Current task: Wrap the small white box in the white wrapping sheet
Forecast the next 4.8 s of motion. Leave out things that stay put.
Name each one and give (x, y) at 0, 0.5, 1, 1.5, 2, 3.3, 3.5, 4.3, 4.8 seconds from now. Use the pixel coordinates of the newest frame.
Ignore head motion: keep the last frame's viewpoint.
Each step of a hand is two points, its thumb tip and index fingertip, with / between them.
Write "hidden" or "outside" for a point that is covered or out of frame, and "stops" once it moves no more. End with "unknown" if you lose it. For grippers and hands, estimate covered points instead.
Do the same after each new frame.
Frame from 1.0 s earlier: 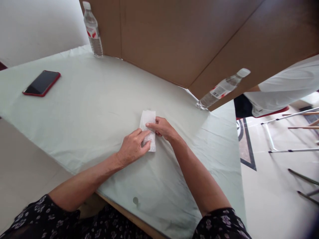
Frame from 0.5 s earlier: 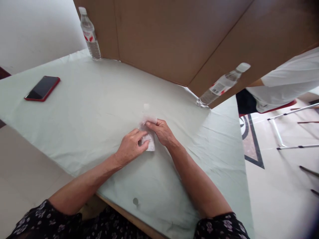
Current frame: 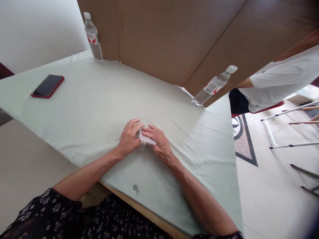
white bubble wrap sheet: (147, 137) (148, 134) (146, 131) (147, 131) (147, 133) (144, 136) (143, 136) (146, 131) (145, 132)
left hand: (141, 135)/(143, 125) (143, 136)/(144, 129) (144, 129)/(140, 119) (147, 138)/(144, 121) (147, 139)/(146, 122) (147, 134)/(148, 128) (146, 134)/(147, 130) (143, 135)/(143, 119) (141, 135)/(141, 116)
right hand: (148, 139)/(141, 133) (148, 136)/(147, 125) (148, 135)/(150, 123) (146, 139)/(149, 129) (144, 139)/(145, 132) (150, 133)/(146, 129) (150, 135)/(145, 133) (144, 137)/(148, 121) (149, 135)/(154, 122)

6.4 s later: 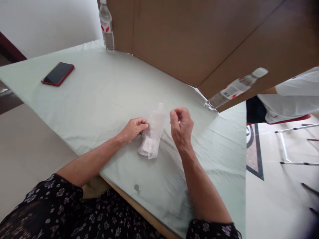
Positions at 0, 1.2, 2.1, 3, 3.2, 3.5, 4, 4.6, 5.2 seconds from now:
small white box with red logo: (148, 144) (148, 144) (148, 144) (148, 144) (148, 144) (148, 144) (148, 144) (148, 144) (192, 133)
white bubble wrap sheet: (153, 134) (155, 125) (152, 132) stops
left hand: (150, 126)/(148, 127) (134, 118)/(134, 119) (144, 139)/(145, 136) (149, 144)/(148, 123) (150, 142)/(150, 121) (144, 145)/(146, 120) (141, 143)/(145, 118) (136, 146)/(143, 124) (144, 147)/(147, 132)
right hand: (168, 112)/(168, 115) (171, 121)/(170, 123) (162, 158)/(157, 153) (188, 140)/(194, 129) (156, 139)/(158, 125) (149, 142)/(155, 126) (149, 154)/(154, 128) (150, 154)/(156, 127) (185, 134)/(188, 128)

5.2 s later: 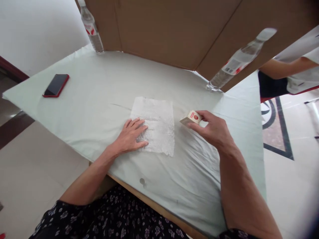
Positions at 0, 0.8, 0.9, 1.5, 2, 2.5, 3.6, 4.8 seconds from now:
small white box with red logo: (191, 119) (152, 125) (152, 125) (154, 126) (153, 125) (151, 125) (154, 126) (154, 130)
white bubble wrap sheet: (153, 126) (153, 126) (153, 126) (153, 126) (153, 126) (153, 126) (153, 117) (152, 120)
left hand: (145, 141)/(147, 126) (145, 143)/(145, 118) (145, 143)/(144, 119) (146, 143)/(146, 120) (136, 152)/(141, 137) (143, 143)/(146, 143) (151, 124)/(149, 125) (150, 127)/(149, 129)
right hand: (185, 122)/(188, 116) (154, 131)/(152, 120) (154, 131)/(152, 120) (155, 131)/(154, 119) (153, 131)/(152, 119) (153, 131)/(152, 119) (155, 123)/(160, 125) (155, 126)/(161, 128)

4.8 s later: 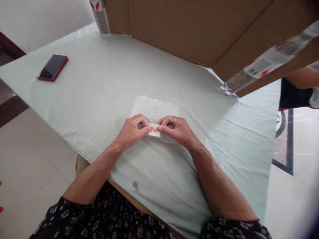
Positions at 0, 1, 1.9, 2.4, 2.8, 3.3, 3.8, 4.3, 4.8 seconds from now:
white bubble wrap sheet: (155, 119) (155, 118) (154, 118) (156, 117) (161, 117) (164, 123) (163, 122) stops
left hand: (151, 128)/(149, 130) (145, 129)/(146, 122) (140, 128)/(133, 126) (143, 127)/(141, 126) (145, 127)/(149, 125) (151, 130)/(154, 129) (151, 130)/(154, 130) (151, 130)/(156, 130) (149, 131)/(157, 130)
right hand: (156, 127)/(163, 130) (154, 135)/(151, 134) (150, 134)/(148, 131) (151, 132)/(148, 131) (156, 135)/(152, 132) (182, 137)/(183, 132) (164, 129)/(176, 113) (165, 129)/(175, 109) (165, 126)/(175, 109)

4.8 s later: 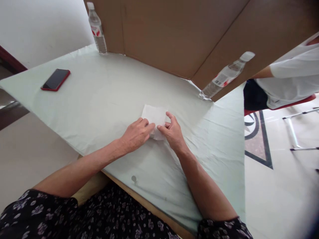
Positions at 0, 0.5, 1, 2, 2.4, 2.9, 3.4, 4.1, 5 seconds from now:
white bubble wrap sheet: (155, 121) (154, 121) (151, 120) (151, 121) (151, 120) (151, 119) (151, 119) (148, 126) (150, 128)
left hand: (145, 130)/(152, 129) (145, 130)/(151, 130) (146, 131)/(152, 121) (147, 128)/(153, 124) (148, 128)/(152, 124) (148, 128)/(154, 126) (147, 128)/(153, 125) (147, 128)/(144, 116) (145, 129)/(146, 125)
right hand: (158, 125)/(165, 112) (155, 123)/(161, 112) (152, 131)/(154, 111) (162, 120)/(163, 109) (151, 114)/(156, 107) (151, 112)/(152, 113) (149, 110)/(148, 110) (150, 126)/(147, 126) (151, 129)/(147, 124)

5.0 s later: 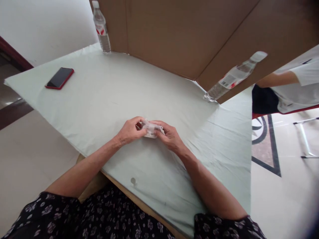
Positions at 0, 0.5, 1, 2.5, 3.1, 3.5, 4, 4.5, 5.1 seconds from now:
small white box with red logo: hidden (147, 136) (146, 137) (144, 138) (144, 137) (145, 135) (146, 135) (145, 134) (145, 129)
white bubble wrap sheet: (152, 129) (148, 129) (146, 129) (145, 130) (145, 129) (145, 131) (145, 134) (144, 134) (144, 129)
left hand: (146, 130)/(147, 126) (148, 131)/(149, 123) (147, 135)/(144, 116) (145, 136)/(145, 116) (146, 133)/(144, 116) (146, 130)/(145, 117) (147, 128)/(148, 128) (143, 125)/(148, 127) (134, 118)/(139, 118)
right hand: (153, 130)/(148, 125) (149, 132)/(148, 119) (149, 133)/(151, 121) (147, 136)/(147, 120) (147, 135)/(151, 118) (148, 129)/(150, 119) (148, 128)/(145, 128) (144, 142)/(142, 134) (143, 136)/(147, 117)

